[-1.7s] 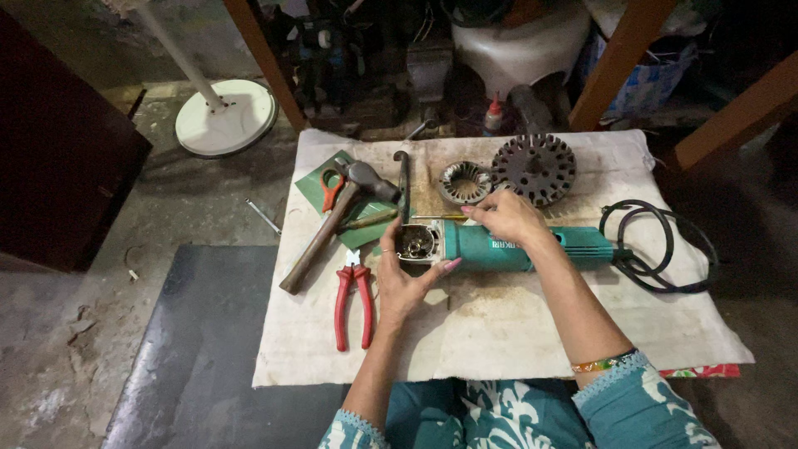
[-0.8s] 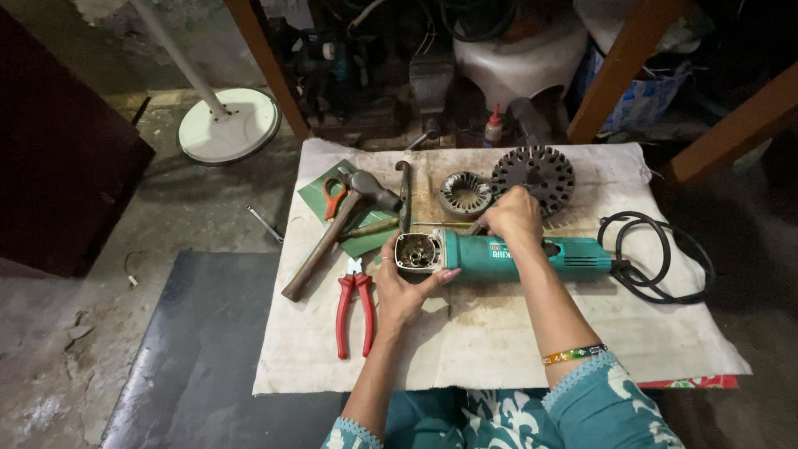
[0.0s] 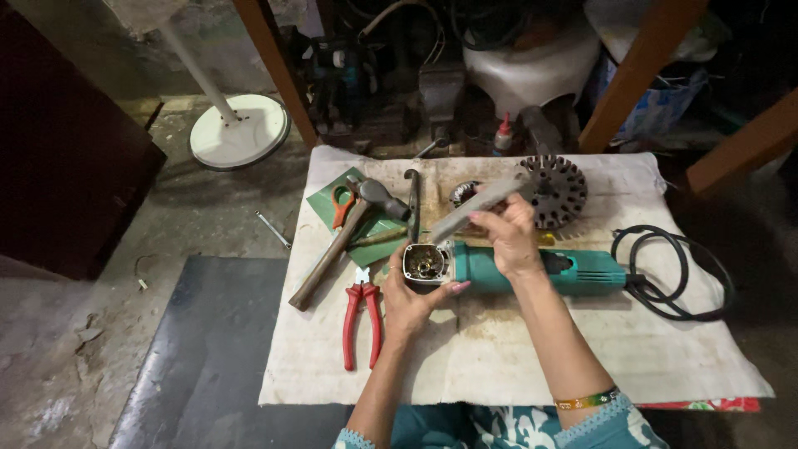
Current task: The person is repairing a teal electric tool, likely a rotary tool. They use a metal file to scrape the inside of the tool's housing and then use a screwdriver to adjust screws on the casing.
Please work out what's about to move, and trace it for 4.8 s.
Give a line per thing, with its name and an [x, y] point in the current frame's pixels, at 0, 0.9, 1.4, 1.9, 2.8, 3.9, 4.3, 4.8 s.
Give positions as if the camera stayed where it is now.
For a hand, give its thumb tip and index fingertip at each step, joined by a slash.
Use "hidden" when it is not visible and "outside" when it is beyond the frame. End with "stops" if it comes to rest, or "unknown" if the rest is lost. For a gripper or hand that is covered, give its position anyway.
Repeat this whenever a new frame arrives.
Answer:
flat metal file: [480, 206] [469, 234] [468, 234] [463, 233] [462, 236] [464, 236] [461, 238] [454, 246]
right hand: [475, 215]/[478, 193] [452, 241]/[447, 235] [454, 243]/[446, 237] [447, 241]/[443, 235] [444, 250]/[440, 240] [445, 252]/[444, 241] [441, 250]/[439, 239] [436, 259]/[432, 249]

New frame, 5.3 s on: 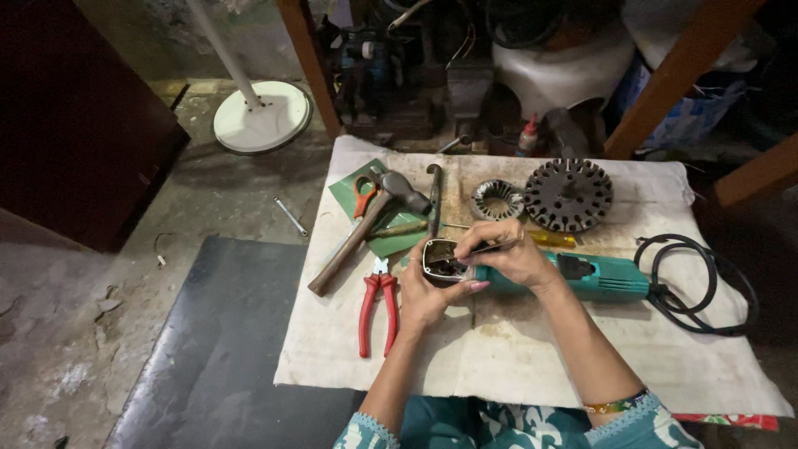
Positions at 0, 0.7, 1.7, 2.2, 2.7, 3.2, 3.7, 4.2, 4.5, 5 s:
flat metal file: [481, 249] [489, 234] [480, 239] [484, 230] [474, 229] [468, 230] [469, 239] [470, 234] [472, 234] [485, 227]
left hand: [477, 285]/[434, 238] [478, 284]/[434, 236] [479, 284]/[436, 239] [477, 284]/[436, 237] [480, 285]/[433, 238] [478, 284]/[434, 239] [476, 283]/[433, 237] [477, 283]/[433, 237] [479, 283]/[433, 237] [478, 284]/[400, 231]
right hand: [466, 265]/[461, 255] [471, 239]/[473, 233] [458, 246]/[458, 239] [467, 238]/[469, 229] [455, 229]/[460, 226] [452, 231]/[456, 227] [451, 241]/[454, 238] [453, 235]/[458, 234] [455, 235]/[459, 233] [473, 223]/[476, 217]

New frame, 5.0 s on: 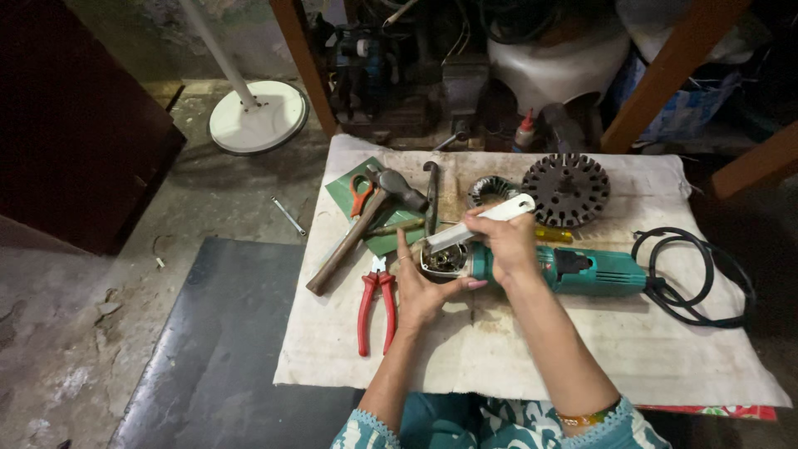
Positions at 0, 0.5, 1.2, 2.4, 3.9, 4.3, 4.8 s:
flat metal file: [480, 223] [476, 257] [468, 298] [471, 232] [452, 232] [451, 252] [468, 233]
left hand: [474, 281]/[395, 229] [474, 283]/[395, 229] [465, 282]/[404, 227] [474, 288]/[419, 232] stops
right hand: [468, 220]/[471, 214] [467, 257]/[462, 247] [453, 302]/[450, 290] [459, 230]/[462, 227] [436, 241]/[435, 236] [434, 268]/[428, 259] [452, 242]/[447, 235]

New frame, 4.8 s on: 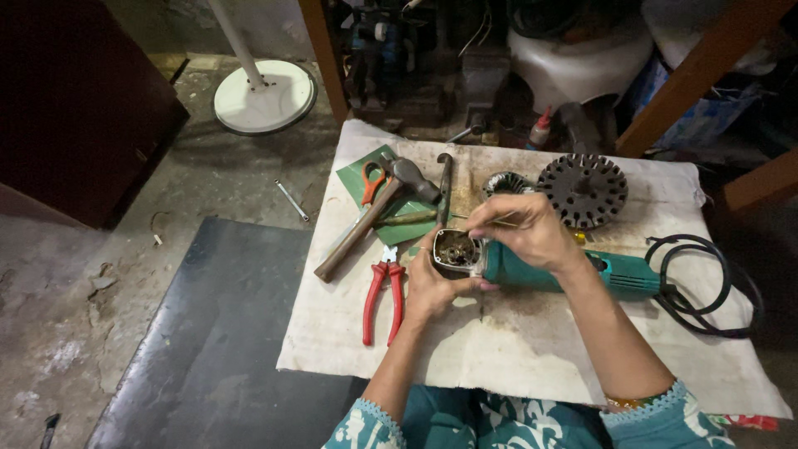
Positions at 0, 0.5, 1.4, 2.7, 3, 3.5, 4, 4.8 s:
flat metal file: [491, 227] [475, 228] [451, 209] [487, 267] [486, 279] [481, 285] [500, 249] [470, 289]
left hand: [486, 284]/[442, 225] [489, 281]/[447, 225] [491, 286]/[456, 229] [488, 283]/[440, 226] [473, 279]/[442, 226] [473, 278]/[442, 225] [488, 285]/[443, 228] [469, 270]/[441, 222]
right hand: [474, 234]/[469, 227] [453, 242]/[448, 233] [440, 221]/[439, 214] [479, 266]/[476, 256] [474, 281]/[475, 268] [465, 280]/[465, 271] [487, 247]/[491, 238] [456, 284]/[459, 274]

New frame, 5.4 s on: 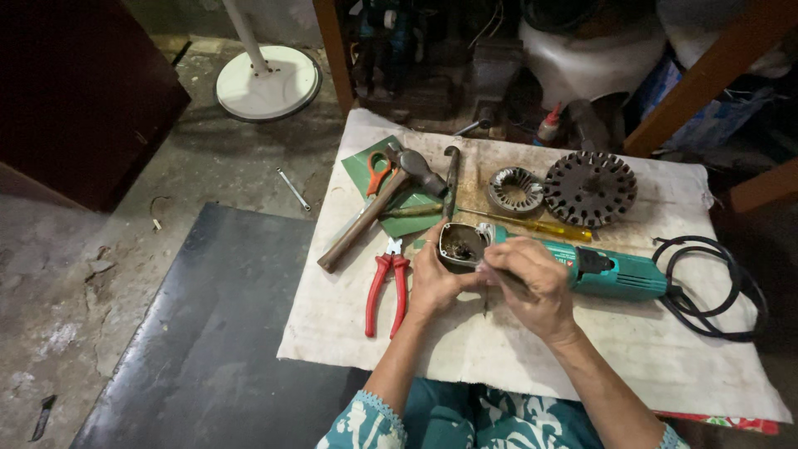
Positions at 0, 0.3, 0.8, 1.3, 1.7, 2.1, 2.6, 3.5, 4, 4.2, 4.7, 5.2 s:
flat metal file: [499, 274] [485, 268] [502, 273] [496, 280] [492, 232] [497, 214] [493, 227] [487, 263] [498, 277] [498, 264] [497, 280] [482, 284]
right hand: [481, 267]/[485, 259] [469, 267]/[479, 260] [484, 278]/[490, 273] [479, 291]/[486, 277] [485, 233]/[488, 228] [489, 217]/[495, 213] [479, 230]/[480, 226] [482, 264]/[484, 255] [489, 281]/[488, 272] [492, 264]/[489, 253] [487, 294]/[488, 277] [474, 288]/[478, 277]

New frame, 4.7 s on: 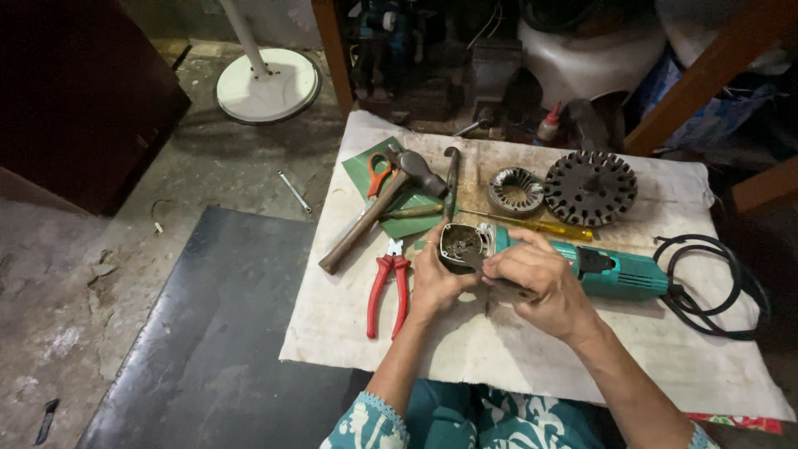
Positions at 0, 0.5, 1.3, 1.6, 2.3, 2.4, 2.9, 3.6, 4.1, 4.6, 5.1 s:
flat metal file: [497, 277] [482, 282] [491, 231] [492, 231] [475, 283] [475, 283] [480, 286] [490, 298] [522, 248] [502, 240] [498, 243]
right hand: [487, 291]/[489, 275] [474, 286]/[478, 274] [484, 232]/[487, 228] [484, 230]/[486, 222] [464, 283]/[467, 271] [465, 286]/[466, 275] [471, 285]/[474, 277] [479, 303]/[482, 293] [520, 247]/[521, 232] [503, 236]/[499, 222] [496, 242]/[491, 230]

